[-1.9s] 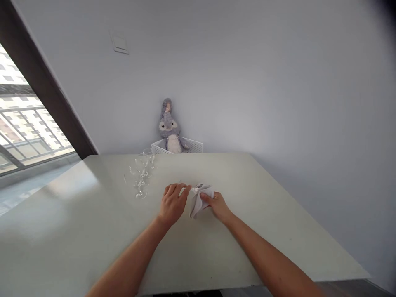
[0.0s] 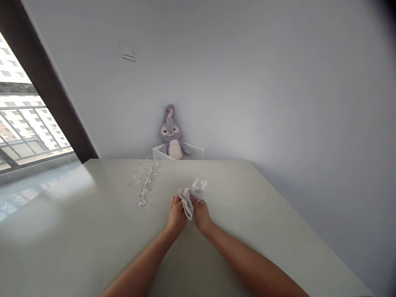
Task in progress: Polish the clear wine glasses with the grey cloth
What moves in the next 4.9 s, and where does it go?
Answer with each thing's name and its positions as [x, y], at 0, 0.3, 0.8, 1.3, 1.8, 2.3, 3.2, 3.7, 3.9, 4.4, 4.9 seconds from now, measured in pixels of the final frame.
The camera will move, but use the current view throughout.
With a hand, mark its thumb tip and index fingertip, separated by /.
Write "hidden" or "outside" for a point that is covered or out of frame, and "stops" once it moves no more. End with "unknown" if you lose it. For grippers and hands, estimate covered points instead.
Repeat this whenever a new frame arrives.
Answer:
grey cloth: [189, 201] [191, 217] [191, 220] [197, 219] [200, 215] [198, 214] [205, 213] [211, 200] [197, 196] [202, 208] [199, 211]
clear wine glass: [197, 189] [183, 195] [164, 192] [185, 201] [225, 169] [231, 170] stops
clear wine glass: [142, 194] [142, 194] [142, 194] [142, 194] [142, 194] [142, 194] [140, 193] [171, 187] [181, 187] [197, 193] [196, 196]
left hand: [187, 203]/[191, 205] [186, 196]/[180, 185] [169, 187]/[158, 181] [192, 208]/[179, 192] [195, 211]/[196, 199] [192, 207]/[191, 203] [130, 200]/[137, 200] [166, 190]/[165, 190] [184, 187]/[181, 183] [203, 198]/[201, 188] [197, 197]/[200, 190]
right hand: [191, 196]/[186, 197] [190, 206]/[188, 202] [196, 234]/[189, 218] [182, 202]/[183, 193] [220, 173]/[218, 175] [229, 175]/[230, 173] [208, 194]/[207, 196] [212, 187]/[214, 187] [200, 189]/[193, 186] [204, 202]/[199, 195] [202, 204]/[198, 200]

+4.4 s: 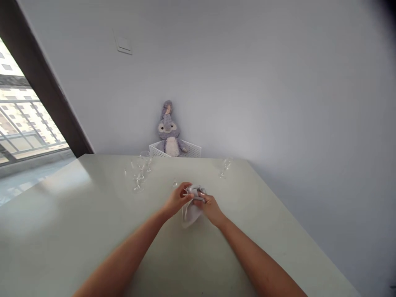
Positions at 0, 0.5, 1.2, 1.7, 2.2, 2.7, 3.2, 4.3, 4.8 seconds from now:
grey cloth: [192, 206] [189, 209] [193, 208] [211, 182] [203, 207] [200, 201] [189, 202] [182, 220] [182, 220]
clear wine glass: [188, 191] [187, 193] [192, 196] [182, 185] [201, 198] [202, 190] [175, 188] [229, 174] [231, 174]
left hand: [193, 196]/[193, 186] [187, 195]/[192, 187] [185, 198]/[188, 192] [176, 192]/[175, 189] [191, 203]/[194, 194] [193, 202]/[196, 191] [178, 185]/[172, 179] [188, 199]/[186, 188] [186, 197]/[185, 189]
right hand: [195, 200]/[190, 193] [192, 202]/[189, 198] [197, 200]/[193, 197] [206, 193]/[203, 183] [208, 186]/[202, 191] [198, 196]/[194, 191] [187, 212]/[182, 199] [225, 180]/[225, 182] [228, 179]/[228, 180]

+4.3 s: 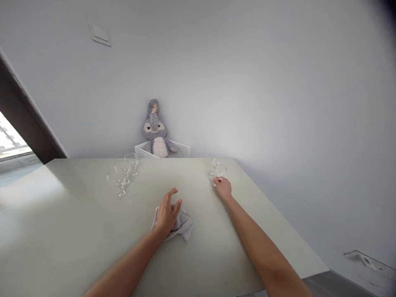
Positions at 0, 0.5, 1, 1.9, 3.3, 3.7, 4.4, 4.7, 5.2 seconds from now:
grey cloth: [178, 224] [178, 224] [178, 224] [191, 212] [182, 213] [187, 220] [187, 201] [191, 204] [187, 205]
clear wine glass: [118, 183] [118, 183] [118, 183] [158, 182] [174, 200] [185, 204] [184, 203] [190, 205] [188, 197]
left hand: [179, 201]/[177, 190] [177, 200]/[176, 191] [122, 193]/[119, 191] [151, 183]/[151, 181] [176, 201]/[180, 194] [175, 210]/[173, 205] [178, 213]/[178, 213] [185, 212]/[184, 205] [183, 213]/[185, 197]
right hand: [215, 179]/[214, 181] [218, 178]/[217, 179] [203, 197]/[200, 196] [200, 190]/[198, 194] [178, 218]/[178, 217] [190, 210]/[188, 214] [186, 207]/[180, 202] [200, 190]/[195, 193] [184, 206]/[179, 200]

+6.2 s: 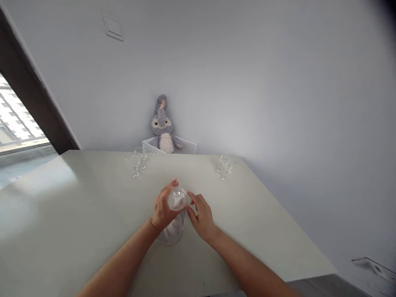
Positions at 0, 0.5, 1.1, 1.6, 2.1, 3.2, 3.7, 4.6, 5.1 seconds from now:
grey cloth: [174, 229] [174, 229] [174, 229] [174, 229] [169, 220] [191, 201] [195, 216] [189, 220] [185, 221]
clear wine glass: [179, 199] [233, 177] stops
clear wine glass: [134, 165] [134, 165] [134, 165] [134, 165] [134, 165] [181, 192] [189, 192] [181, 195] [182, 195]
left hand: [186, 204]/[174, 188] [189, 203]/[184, 188] [163, 184]/[162, 181] [125, 180]/[125, 180] unknown
right hand: [188, 210]/[186, 196] [225, 182]/[223, 184] [231, 184]/[232, 184] [195, 200]/[191, 201] [164, 260]/[162, 238] [189, 208]/[185, 202] [197, 194]/[194, 194] [195, 198]/[190, 197] [188, 206]/[185, 208]

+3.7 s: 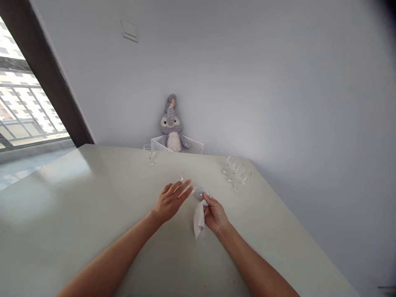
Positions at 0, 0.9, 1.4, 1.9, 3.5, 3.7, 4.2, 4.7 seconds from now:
grey cloth: [199, 214] [193, 218] [190, 219] [188, 211] hidden [210, 202] [199, 203] [186, 215]
clear wine glass: [194, 191] [186, 193] [187, 192] [183, 195] [199, 197] [199, 195] [196, 195] [182, 187]
left hand: [183, 195]/[194, 188] [181, 188]/[182, 176] [182, 187]/[185, 183] [184, 189]/[187, 193] [181, 192]/[184, 182] [176, 188]/[181, 179] [187, 197]/[190, 191] [188, 192]/[189, 185]
right hand: [202, 193]/[199, 193] [200, 196]/[195, 196] [192, 204]/[190, 206] [186, 215]/[183, 207] unknown

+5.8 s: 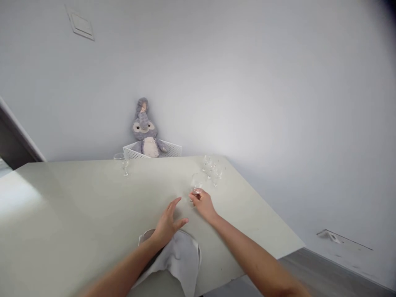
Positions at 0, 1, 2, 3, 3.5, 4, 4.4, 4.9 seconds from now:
grey cloth: [176, 258] [176, 258] [164, 244] [175, 224] [173, 223] [169, 217] [173, 223] [174, 219]
clear wine glass: [197, 186] [225, 188] [223, 184] stops
clear wine glass: [123, 163] [123, 163] [122, 164] [159, 197] [166, 202] [163, 206] [166, 203] [166, 203]
left hand: [186, 218]/[181, 198] [181, 208]/[182, 205] [109, 168]/[122, 166] [164, 196]/[160, 188] [170, 203]/[168, 192] [165, 197]/[171, 192] [170, 206]/[172, 191] [171, 205]/[172, 190]
right hand: [191, 195]/[191, 194] [225, 194]/[225, 191] [152, 243]/[150, 247] [183, 195]/[174, 193] [171, 208]/[166, 207] [169, 212]/[167, 215] [176, 201]/[170, 207] [177, 200]/[173, 209]

